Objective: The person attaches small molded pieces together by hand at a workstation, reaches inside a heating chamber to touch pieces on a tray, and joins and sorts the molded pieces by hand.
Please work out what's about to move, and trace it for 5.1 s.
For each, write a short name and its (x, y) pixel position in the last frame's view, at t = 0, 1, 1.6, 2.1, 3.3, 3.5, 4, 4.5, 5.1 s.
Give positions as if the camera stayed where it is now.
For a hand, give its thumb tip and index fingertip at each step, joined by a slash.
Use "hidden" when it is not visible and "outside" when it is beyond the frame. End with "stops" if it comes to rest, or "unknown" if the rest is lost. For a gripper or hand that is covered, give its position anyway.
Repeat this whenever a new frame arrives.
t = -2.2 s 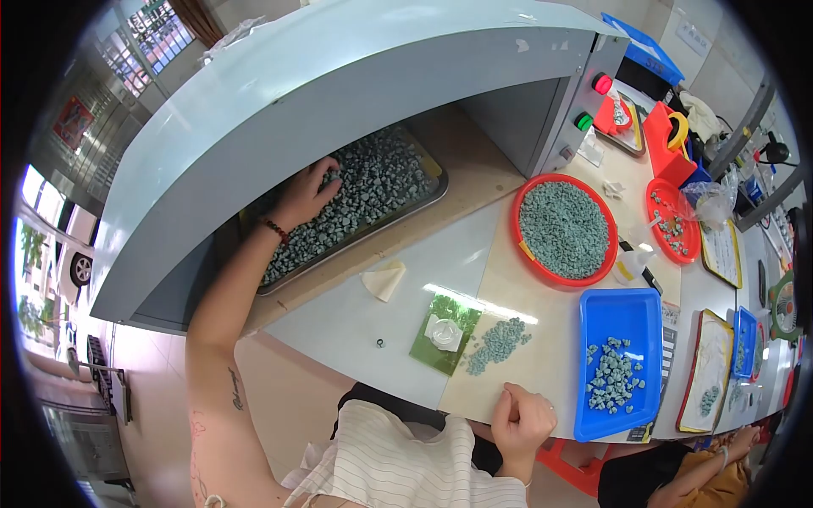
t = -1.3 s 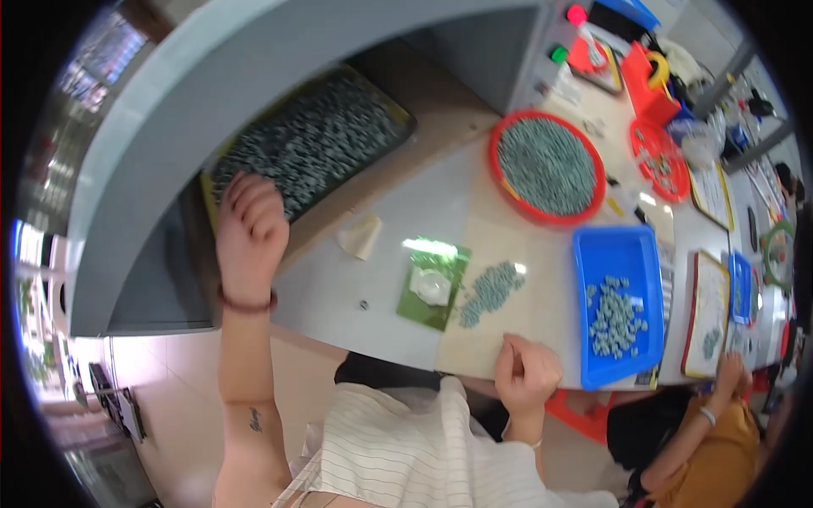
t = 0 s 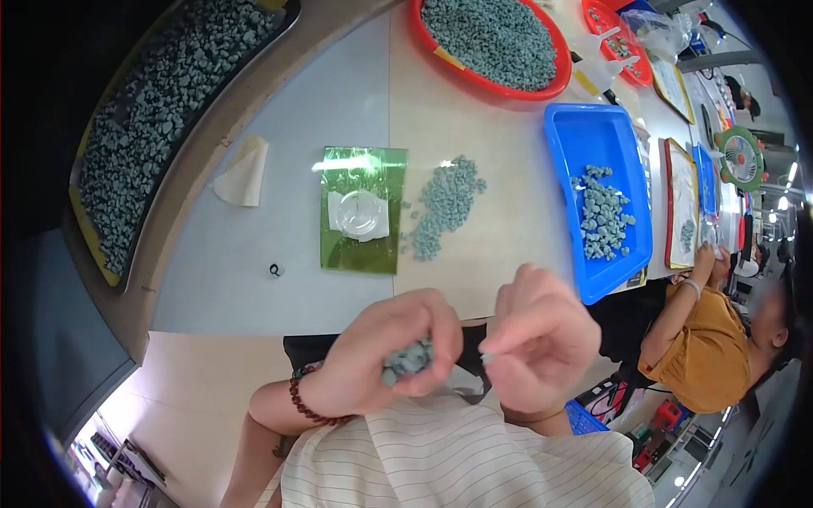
handful of gray-green molded pieces: (406, 361) (419, 345) (399, 360) (367, 349) (267, 346) (284, 359) (321, 365) (340, 368) (362, 352)
small gray-green molded piece: (486, 359) hidden hidden hidden (359, 224) (387, 300) (421, 376) (405, 374) (414, 373)
left hand: (418, 310)/(438, 353) (450, 346)/(439, 346) (439, 352)/(419, 352) (411, 356)/(410, 345) (276, 347)/(330, 345) (315, 380)/(339, 355) (382, 390)/(370, 358) (408, 400)/(378, 366) (421, 396)/(402, 355)
right hand: (482, 348)/(492, 337) (495, 349)/(515, 346) (481, 360)/(495, 351) (446, 354)/(445, 347) (382, 231)/(367, 219) (387, 301)/(382, 286) (410, 366)/(410, 356) (410, 376)/(408, 358) (417, 372)/(418, 358)

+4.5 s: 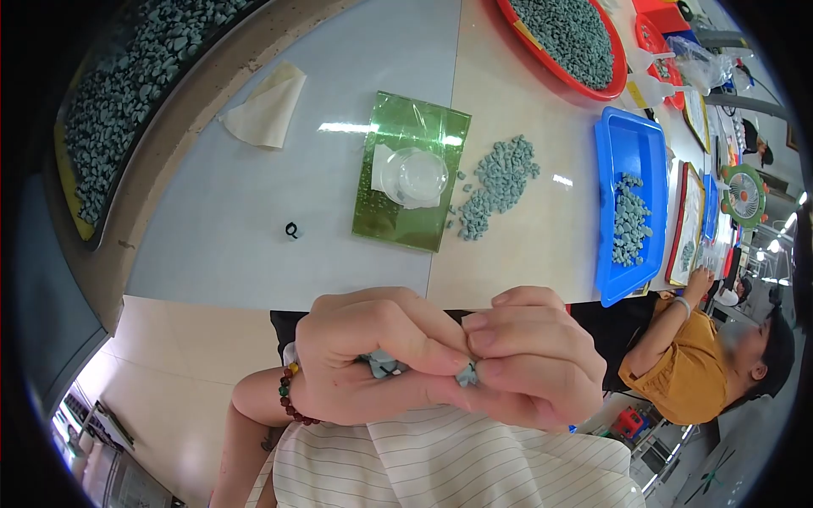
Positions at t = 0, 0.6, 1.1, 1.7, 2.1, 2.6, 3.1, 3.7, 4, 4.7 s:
handful of gray-green molded pieces: (384, 364) (412, 345) (419, 338) (427, 330) (429, 332) (436, 354) hidden hidden hidden (397, 361)
small gray-green molded piece: (467, 373) (477, 373) (542, 359) hidden hidden hidden hidden hidden hidden hidden
left hand: (464, 402)/(440, 365) (479, 398)/(464, 351) (471, 320)/(475, 355) (434, 258)/(441, 308) (428, 266)/(455, 302) (450, 294)/(461, 344) (417, 333)/(407, 336) (474, 407)/(467, 400) (501, 410)/(500, 406) (445, 360)/(458, 355)
right hand: (466, 375)/(480, 357) (474, 370)/(493, 357) (514, 351)/(552, 322) (557, 245)/(566, 229) (526, 237)/(535, 223) (523, 232)/(531, 222) (525, 233)/(533, 227) (529, 246)/(531, 242) (549, 256)/(552, 251) (474, 339)/(483, 345)

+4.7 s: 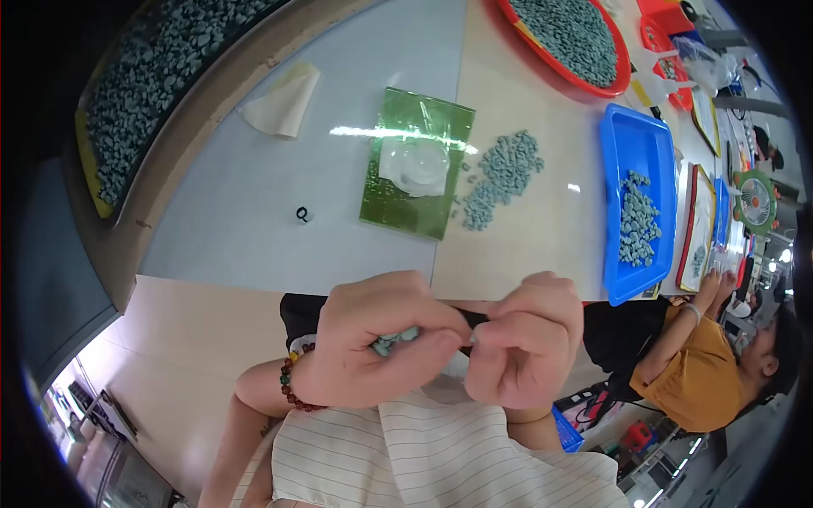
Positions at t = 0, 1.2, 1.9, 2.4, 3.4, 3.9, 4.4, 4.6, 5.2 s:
handful of gray-green molded pieces: (396, 339) (382, 348) (349, 339) (332, 330) (432, 346) (430, 345) (453, 352) (459, 356) (468, 369)
small gray-green molded piece: (471, 338) (478, 349) (453, 153) (509, 300) (494, 356) (493, 358) (510, 371) (509, 373) (511, 380)
left hand: (444, 340)/(458, 336) (423, 347)/(437, 342) (395, 399)/(396, 348) (398, 365)/(380, 333) (506, 381)/(490, 350) (502, 379)/(489, 346) (517, 400)/(498, 367) (525, 399)/(499, 372) (529, 408)/(508, 385)
right hand: (474, 321)/(480, 322) (465, 325)/(474, 319) (460, 156)/(454, 143) (478, 293)/(478, 281) (497, 355)/(524, 333) (504, 350)/(523, 329) (521, 371)/(562, 371) (518, 383)/(559, 376) (530, 382)/(566, 387)

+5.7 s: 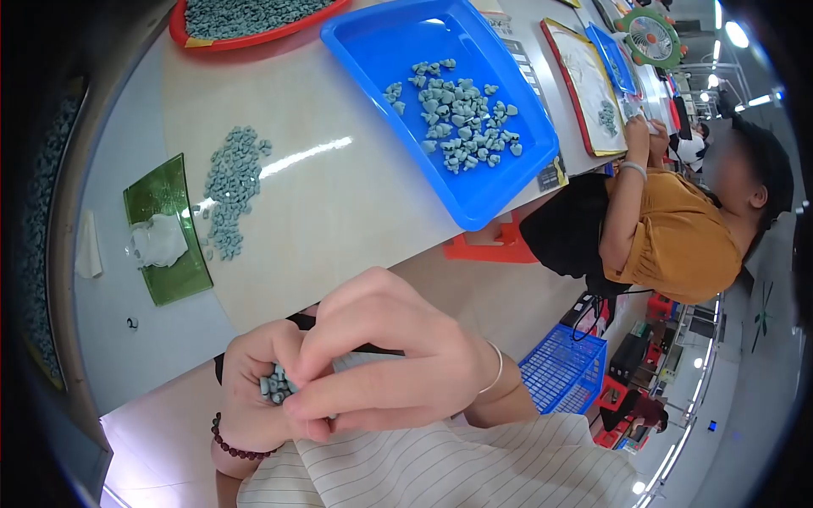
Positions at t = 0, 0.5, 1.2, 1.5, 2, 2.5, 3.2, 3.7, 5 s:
handful of gray-green molded pieces: (277, 385) (315, 361) (319, 429) (290, 419) (240, 399) (193, 374) (206, 400) (192, 383) (197, 405)
small gray-green molded piece: (419, 267) (477, 180) (481, 187) stops
left hand: (339, 426)/(293, 380) (315, 321)/(343, 352) (342, 391)/(335, 405) (299, 439)/(305, 435) (258, 347)/(289, 383) (223, 439)/(218, 411) (228, 426)/(245, 415) (202, 383)/(217, 364) (227, 404)/(214, 394)
right hand: (339, 417)/(313, 402) (476, 191)/(491, 168) (347, 264)/(345, 222) (397, 279)/(392, 257) (640, 409)/(688, 391) (323, 166)/(315, 123) (286, 150)/(273, 137) (273, 177)/(262, 171) (242, 400)/(218, 387)

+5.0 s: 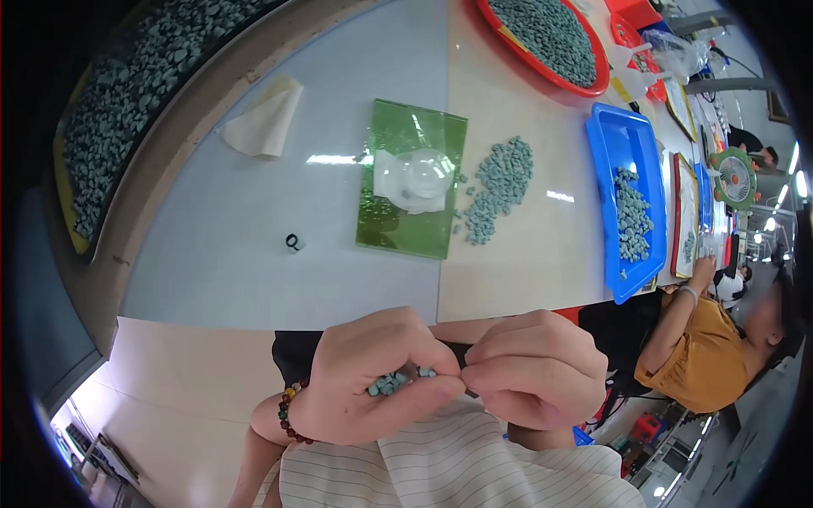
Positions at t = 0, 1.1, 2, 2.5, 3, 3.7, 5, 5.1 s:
handful of gray-green molded pieces: (394, 381) (300, 366) (411, 388) (421, 391) (414, 394) (405, 398) (466, 384) (484, 386)
small gray-green molded piece: hidden (435, 166) (495, 372) (495, 370) (500, 386) (483, 390) hidden hidden
left hand: (454, 387)/(446, 374) (360, 385)/(349, 361) (483, 389)/(465, 365) (484, 386)/(480, 370) (486, 396)/(477, 388) (442, 372)/(427, 370) (483, 320)/(488, 343) (492, 316)/(505, 341)
right hand: (467, 386)/(472, 367) (468, 172)/(462, 159) (492, 364)/(503, 353) (497, 364)/(513, 353) (509, 404)/(535, 395) (537, 400)/(546, 390) (586, 246)/(608, 224) (573, 230)/(596, 202)

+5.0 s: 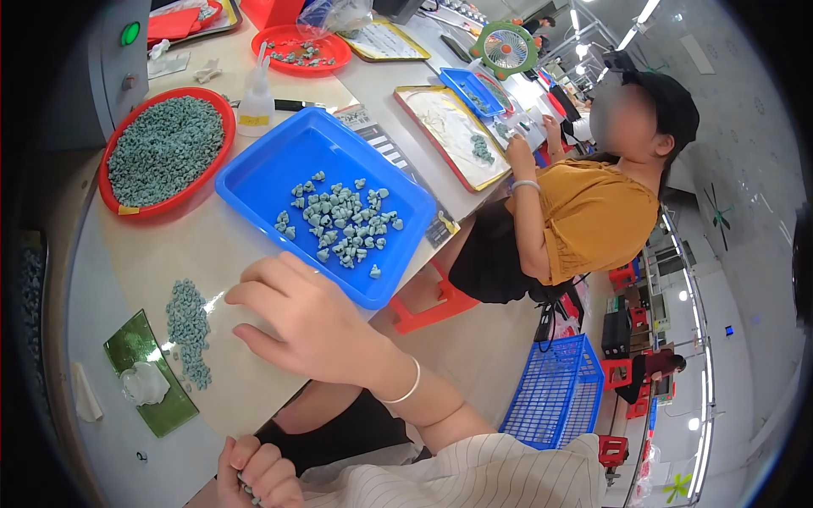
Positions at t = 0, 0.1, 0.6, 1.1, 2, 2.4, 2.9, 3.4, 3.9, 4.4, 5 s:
handful of gray-green molded pieces: (249, 490) (259, 486) (267, 490) (261, 480) (247, 477) (240, 472) (232, 465) (237, 482) (235, 481) (239, 485) (221, 496)
small gray-green molded piece: hidden hidden hidden hidden hidden hidden hidden (264, 460) (263, 460) (263, 461) (238, 470)
left hand: (233, 440)/(236, 458) (233, 435)/(238, 452) (248, 440)/(252, 456) (242, 439)/(257, 459) (203, 439)/(227, 453) (198, 446)/(230, 477) (243, 460)/(254, 454) (261, 466)/(255, 466) (259, 462)/(247, 458) (258, 471)/(252, 464) (233, 480)/(229, 476)
right hand: (253, 327)/(241, 302) (240, 322)/(225, 292) (231, 309)/(211, 290) (221, 324)/(198, 306) (218, 323)/(216, 314) (219, 318)/(213, 311) (249, 454)/(234, 444) (267, 465)/(251, 453) (271, 454)/(242, 452) (273, 450)/(249, 452) (246, 458)/(219, 457)

